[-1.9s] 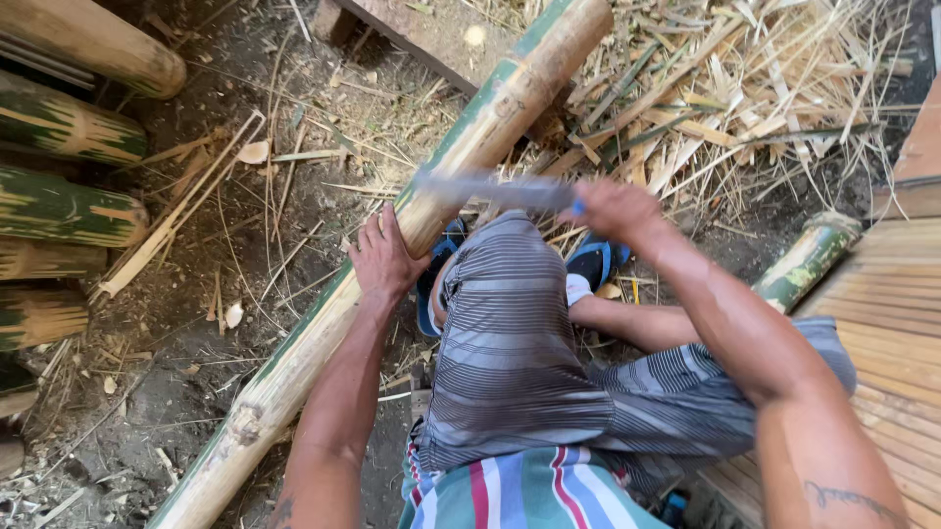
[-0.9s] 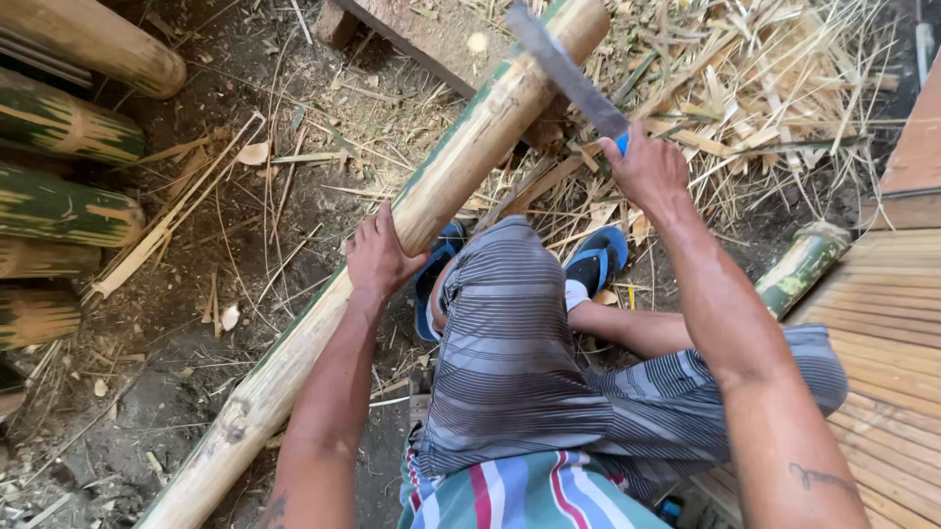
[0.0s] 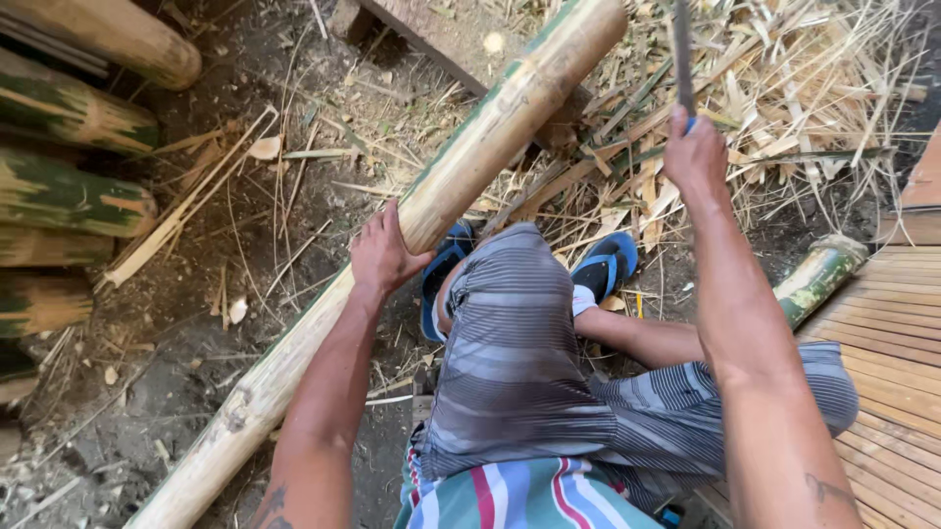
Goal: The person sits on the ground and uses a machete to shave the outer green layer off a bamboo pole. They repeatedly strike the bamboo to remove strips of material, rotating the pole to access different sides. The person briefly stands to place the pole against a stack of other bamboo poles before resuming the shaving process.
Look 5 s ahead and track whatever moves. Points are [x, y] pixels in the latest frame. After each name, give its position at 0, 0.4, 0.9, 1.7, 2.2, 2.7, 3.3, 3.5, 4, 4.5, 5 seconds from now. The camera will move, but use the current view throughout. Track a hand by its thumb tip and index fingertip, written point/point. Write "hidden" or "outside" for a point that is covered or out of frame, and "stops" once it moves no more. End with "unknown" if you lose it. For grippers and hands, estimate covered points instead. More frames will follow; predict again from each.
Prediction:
machete with blue handle: [684, 71] [519, 189] [599, 90] [686, 72] [592, 107] [536, 162] [499, 176] [558, 125] [539, 159] [526, 134] [510, 194]
right hand: [671, 108]/[670, 142] [554, 211]/[588, 200] [607, 141]/[630, 155] [674, 106]/[665, 140] [604, 167]/[628, 168] [566, 210]/[596, 204] [536, 211]/[567, 205] [575, 167]/[609, 168] [569, 197]/[601, 196] [551, 178]/[581, 180] [559, 195]/[591, 189]

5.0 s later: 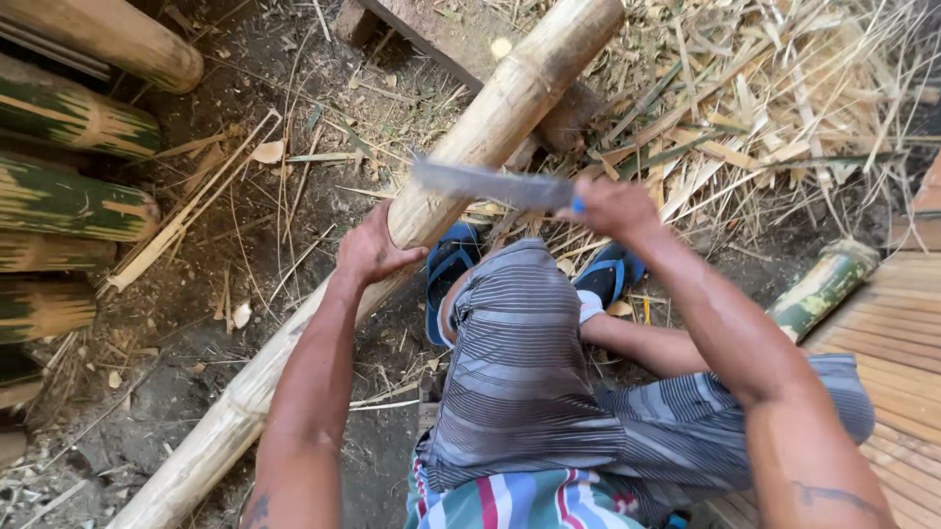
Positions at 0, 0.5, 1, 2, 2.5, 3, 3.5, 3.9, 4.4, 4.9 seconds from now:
machete with blue handle: [518, 190] [679, 60] [604, 88] [588, 99] [642, 69] [561, 121] [536, 145] [533, 123] [527, 171] [523, 186]
right hand: [567, 191]/[599, 185] [655, 94]/[667, 118] [612, 150]/[636, 156] [595, 163]/[624, 171] [649, 115]/[658, 143] [584, 166]/[605, 179] [578, 172]/[611, 177] [561, 164]/[590, 168] [574, 183]/[607, 183] [567, 213]/[602, 193]

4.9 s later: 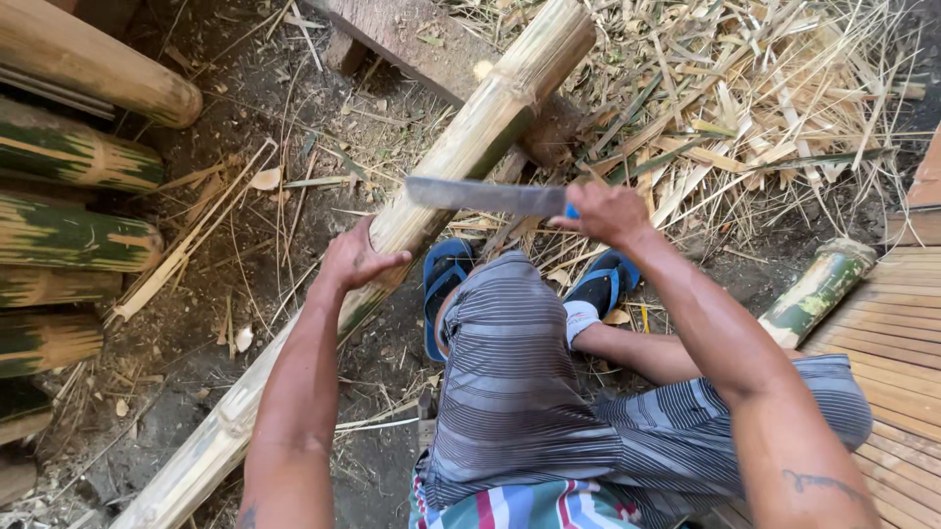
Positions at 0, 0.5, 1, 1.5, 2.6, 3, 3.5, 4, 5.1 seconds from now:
partly shaved green bamboo pole: [396, 235] [414, 263] [416, 256] [392, 244] [390, 254] [388, 251] [392, 253] stops
machete with blue handle: [512, 200] [575, 141] [575, 141] [529, 146] [488, 219] [506, 190] [582, 102] [514, 155] [646, 71]
left hand: [410, 256]/[371, 209] [421, 280]/[390, 230] [424, 288]/[403, 229] [406, 277]/[365, 217] [403, 282]/[364, 225] [404, 281]/[363, 226] [408, 284]/[363, 227] stops
right hand: [555, 225]/[589, 204] [584, 200]/[611, 197] [582, 205]/[609, 196] [550, 193]/[575, 193] [532, 235]/[560, 210] [544, 209]/[576, 203] [596, 146]/[614, 166] [552, 191]/[584, 190] [643, 107]/[651, 140]

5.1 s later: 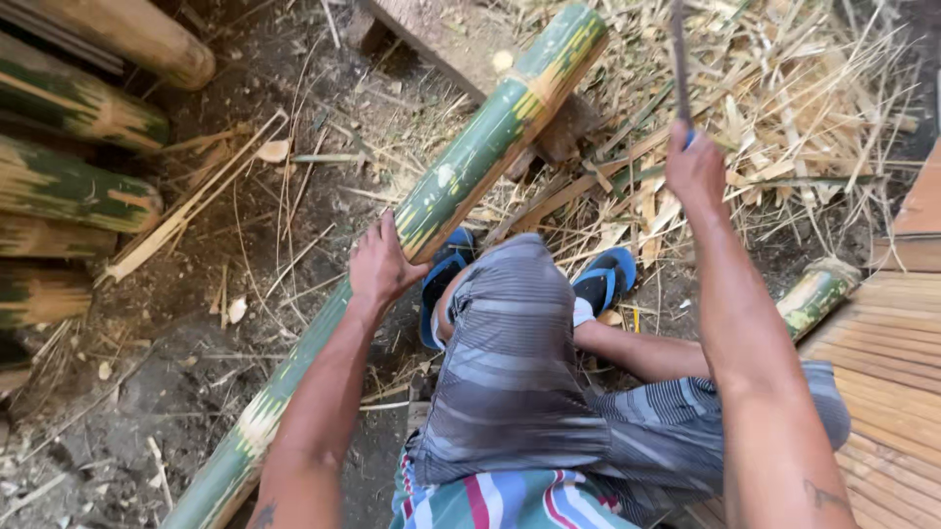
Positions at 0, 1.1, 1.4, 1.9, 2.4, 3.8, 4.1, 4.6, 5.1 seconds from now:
partly shaved green bamboo pole: [416, 235] [416, 240] [420, 269] [401, 240] [401, 230] [397, 224] [397, 224] [392, 223] [384, 225]
machete with blue handle: [682, 81] [653, 92] [598, 117] [591, 105] [507, 173] [525, 182] [565, 115] [538, 138] [585, 106]
left hand: [429, 269]/[386, 209] [434, 275]/[394, 218] [428, 318]/[396, 234] [402, 286]/[378, 202] [417, 264]/[370, 200] [411, 259]/[370, 195] [409, 259]/[372, 196] [404, 255]/[376, 193] [399, 255]/[371, 194]
right hand: [675, 116]/[678, 150] [650, 136]/[652, 165] [621, 172]/[642, 179] [602, 164]/[625, 172] [552, 213]/[566, 211] [575, 197]/[602, 199] [588, 165]/[610, 175] [569, 180]/[597, 184] [591, 166]/[608, 177]

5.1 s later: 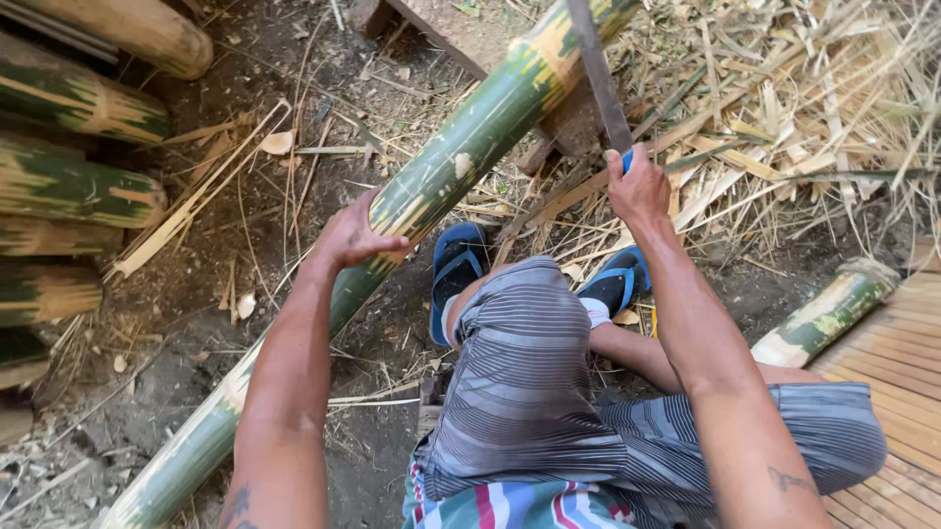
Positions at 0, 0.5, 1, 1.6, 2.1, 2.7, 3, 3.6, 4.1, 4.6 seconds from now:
partly shaved green bamboo pole: [394, 217] [403, 215] [429, 237] [436, 233] [445, 231] [435, 234] [437, 227] [433, 230] [435, 232] [384, 222]
machete with blue handle: [604, 91] [642, 91] [512, 218] [689, 87] [604, 121] [661, 86] [541, 170] [591, 125] [685, 164] [670, 167]
left hand: [408, 249]/[380, 186] [417, 251]/[383, 188] [443, 263]/[402, 197] [449, 268]/[410, 203] [454, 268]/[411, 204] [452, 271]/[408, 207] [450, 268]/[407, 204] [452, 269]/[408, 207] [453, 267]/[410, 204] [391, 231]/[354, 201]
right hand: [609, 156]/[626, 167] [647, 151]/[664, 165] [569, 221]/[600, 212] [689, 136]/[698, 159] [632, 175]/[653, 187] [668, 140]/[681, 163] [588, 212]/[618, 211] [633, 170]/[667, 171] [674, 209]/[699, 214] [455, 226]/[427, 175]

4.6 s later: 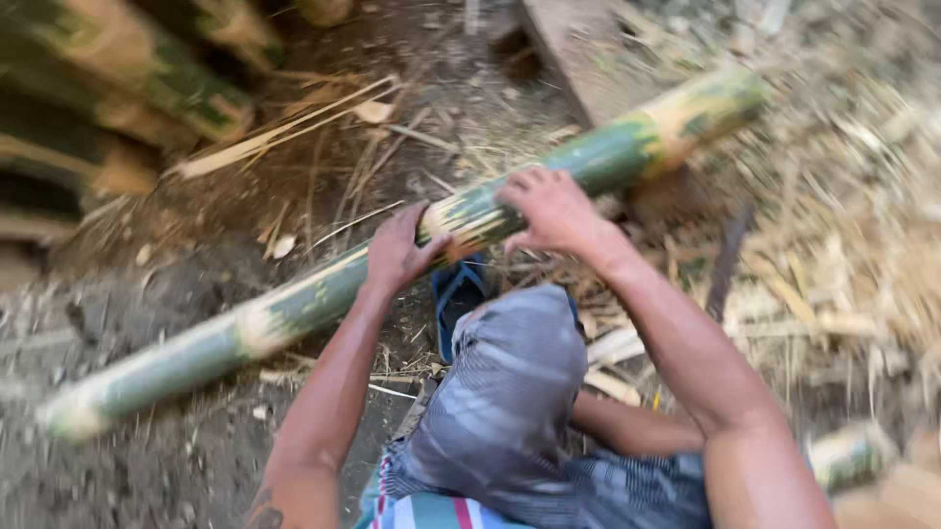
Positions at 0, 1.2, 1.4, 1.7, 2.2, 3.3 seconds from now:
partly shaved green bamboo pole: [448, 228] [290, 314] [176, 383] [80, 406] [58, 371] outside
left hand: [451, 238]/[425, 199] [296, 314]/[278, 327] [303, 329]/[275, 318] [134, 520]/[126, 419] outside/[20, 411] outside
right hand: [512, 254]/[504, 201] [454, 271]/[388, 198] [382, 360]/[263, 273] [433, 286]/[315, 210] [374, 311]/[251, 213] outside

